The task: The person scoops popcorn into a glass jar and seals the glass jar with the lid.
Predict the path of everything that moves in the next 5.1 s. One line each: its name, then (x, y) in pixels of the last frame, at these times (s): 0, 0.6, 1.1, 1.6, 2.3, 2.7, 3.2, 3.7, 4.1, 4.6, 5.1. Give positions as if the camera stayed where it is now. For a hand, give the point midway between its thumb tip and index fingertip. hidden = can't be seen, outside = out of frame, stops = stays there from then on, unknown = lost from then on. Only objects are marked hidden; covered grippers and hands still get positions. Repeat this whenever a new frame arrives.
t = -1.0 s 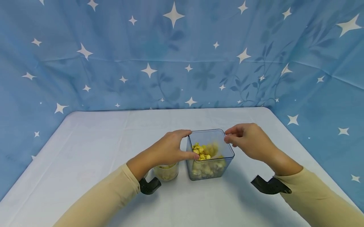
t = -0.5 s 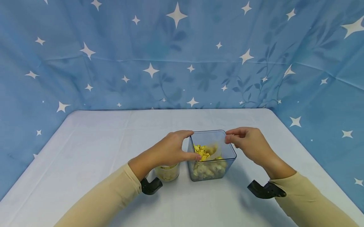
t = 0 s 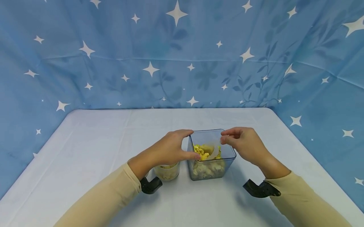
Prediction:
translucent plastic scoop: (213, 150) (210, 148) (213, 144) (214, 141) (222, 136) (223, 135) (214, 134) (197, 139) (189, 141) (189, 140) (204, 136)
right hand: (225, 136) (226, 135) (235, 131) (238, 130) (248, 126) (248, 125) (240, 124) (222, 126) (216, 126) (216, 125) (232, 123)

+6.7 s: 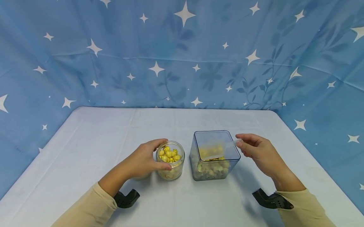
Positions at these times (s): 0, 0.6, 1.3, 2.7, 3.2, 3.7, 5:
glass jar: (170, 161) (170, 161) (170, 162) (160, 160) (162, 159) (162, 162) (162, 163)
beige jar lid: (145, 172) (145, 172) (139, 170) (133, 155) (147, 149) (161, 149) (163, 152)
left hand: (172, 153) (157, 156) (140, 167) (140, 150) (154, 142) (167, 143) (163, 147)
right hand: (240, 139) (221, 144) (174, 153) (166, 154) (166, 154) (165, 154) (163, 155)

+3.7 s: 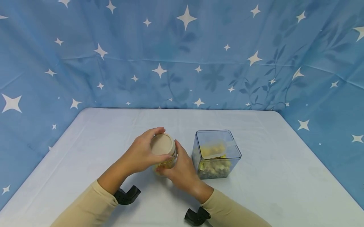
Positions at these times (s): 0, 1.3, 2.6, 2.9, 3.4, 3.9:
left hand: (170, 142) (165, 146) (167, 156) stops
right hand: (168, 153) (166, 154) (167, 146) stops

